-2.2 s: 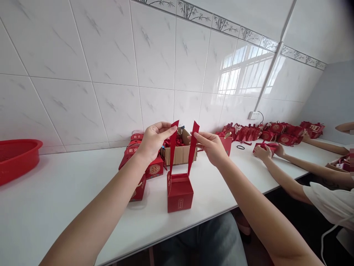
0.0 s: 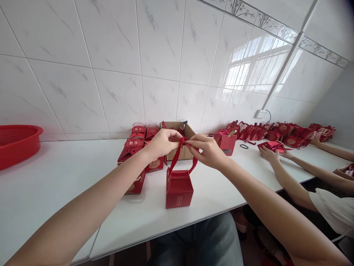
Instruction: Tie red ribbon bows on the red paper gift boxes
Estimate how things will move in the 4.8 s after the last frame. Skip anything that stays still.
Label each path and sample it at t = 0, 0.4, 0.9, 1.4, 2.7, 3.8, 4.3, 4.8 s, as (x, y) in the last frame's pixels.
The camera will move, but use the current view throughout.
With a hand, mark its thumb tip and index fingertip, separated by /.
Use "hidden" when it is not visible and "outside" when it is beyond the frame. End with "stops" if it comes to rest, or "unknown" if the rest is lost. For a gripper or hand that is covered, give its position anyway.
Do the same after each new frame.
red satin ribbon: (183, 143) (183, 146) (181, 173) (181, 177) (182, 177) stops
left hand: (183, 145)/(184, 144) (162, 138)/(167, 140) (126, 166)/(131, 164) (121, 174)/(123, 172) (177, 176)/(168, 177) (181, 179)/(177, 178) (180, 181)/(175, 181) (179, 181)/(170, 174)
right hand: (189, 145)/(183, 147) (207, 144)/(203, 149) (227, 172)/(226, 174) (232, 182)/(230, 182) (190, 177)/(190, 175) (191, 175)/(197, 182) (193, 178)/(202, 184) (201, 178)/(202, 184)

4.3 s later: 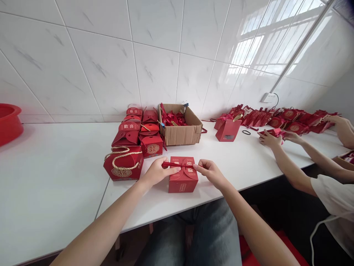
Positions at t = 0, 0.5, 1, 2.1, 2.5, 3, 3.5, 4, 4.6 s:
red paper gift box: (183, 177) (182, 177) (184, 183) (185, 181) (184, 180) (180, 183) (178, 184) (174, 185) (173, 181)
red satin ribbon: (183, 166) (184, 166) (192, 160) (188, 158) (186, 161) (181, 160) (181, 159) (178, 163) (177, 163)
left hand: (180, 168)/(175, 167) (179, 168)/(169, 160) (195, 160)/(191, 156) (188, 147)/(188, 150) (176, 160)/(170, 158) (186, 155)/(184, 152) (179, 157)/(177, 157) (177, 166)/(175, 164) (173, 165)/(173, 166)
right hand: (194, 164)/(204, 171) (205, 165)/(204, 171) (195, 160)/(194, 159) (186, 158)/(184, 157) (186, 159)/(185, 160) (181, 166)/(179, 169) (180, 162)/(180, 170) (178, 164)/(180, 162) (180, 166)/(177, 166)

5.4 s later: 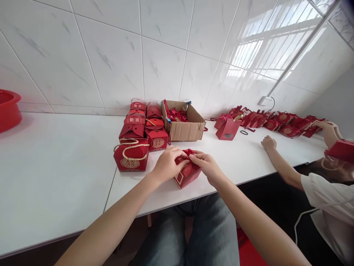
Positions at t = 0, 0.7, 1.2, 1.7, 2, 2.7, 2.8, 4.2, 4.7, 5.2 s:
red satin ribbon: (188, 154) (191, 159) stops
left hand: (188, 161)/(187, 160) (185, 161)/(186, 162) (184, 160)/(187, 159) (185, 160)/(186, 161) (182, 160)/(182, 162) (185, 162)/(184, 162) (187, 162)/(184, 163) (188, 158)/(181, 164) (182, 161)/(180, 162) (186, 157)/(183, 164)
right hand: (189, 154)/(186, 163) (196, 159)/(191, 150) (193, 159)/(187, 153) (198, 158)/(187, 159) (202, 159)/(188, 162) (202, 158)/(195, 154) (202, 156)/(195, 152) (197, 174)/(193, 177) (206, 156)/(201, 152) (195, 155)/(192, 154)

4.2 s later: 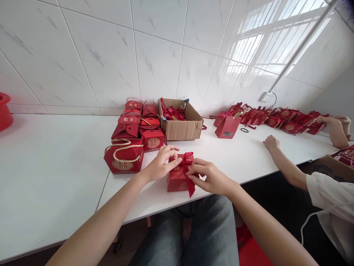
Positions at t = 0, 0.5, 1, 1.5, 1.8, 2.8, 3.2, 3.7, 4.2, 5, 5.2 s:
red paper gift box: (180, 176) (181, 177) (180, 177) (180, 177) (180, 178) (178, 179) (177, 180) (176, 181) (177, 181) (192, 176) (206, 171)
red satin ribbon: (187, 163) (185, 164) (184, 163) (182, 163) (181, 164) (182, 166) (180, 166) (179, 166) (175, 166) (195, 164) (209, 163)
left hand: (182, 159)/(175, 166) (176, 162)/(174, 164) (180, 158)/(177, 166) (178, 156)/(179, 164) (180, 157)/(180, 164) (178, 150)/(181, 156) (182, 160)/(174, 166) (182, 161)/(171, 166) (178, 154)/(180, 158) (186, 158)/(183, 153) (182, 157)/(182, 149)
right hand: (192, 176)/(188, 180) (202, 157)/(197, 153) (190, 156)/(187, 154) (189, 160)/(183, 160) (182, 161)/(181, 163) (193, 153)/(192, 155) (182, 164)/(182, 166) (184, 165)/(182, 169) (178, 165)/(188, 163) (189, 197)/(210, 154) (202, 175)/(228, 154)

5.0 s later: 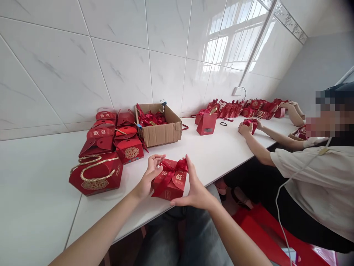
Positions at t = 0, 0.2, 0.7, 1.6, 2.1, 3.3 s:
red paper gift box: (170, 181) (188, 172) (224, 129) stops
red satin ribbon: (173, 168) (189, 164) (226, 123) stops
red gift box with gold rope handle: (97, 174) (97, 174) (97, 174) (102, 177) (158, 166) (165, 163)
left hand: (163, 164)/(161, 159) (160, 163)/(161, 155) (170, 171)/(167, 159) (109, 183)/(102, 166) (163, 176)/(150, 172) (159, 162)/(158, 154)
right hand: (171, 203)/(187, 156) (184, 177)/(206, 152) (202, 155)/(215, 152) (203, 156)/(215, 153) (203, 156)/(215, 153) (180, 182)/(175, 182)

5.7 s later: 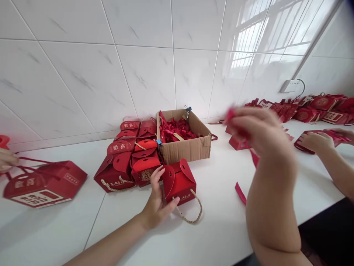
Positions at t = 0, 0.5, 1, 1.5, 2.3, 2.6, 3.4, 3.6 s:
red satin ribbon: (252, 155) (215, 175) (209, 175) (206, 175) (197, 181) (190, 172) stops
left hand: (174, 195)/(164, 171) (176, 197)/(165, 172) (176, 200)/(164, 173) (176, 168)/(176, 169) (170, 152)/(169, 159) (156, 144)/(161, 148) (166, 178)/(152, 187) (164, 180)/(152, 186)
right hand: (231, 121)/(225, 131) (192, 163)/(201, 167) (187, 164)/(196, 169) (185, 167)/(194, 172) (176, 163)/(172, 159) (176, 152)/(167, 163) (172, 161)/(185, 163) (172, 163)/(183, 166)

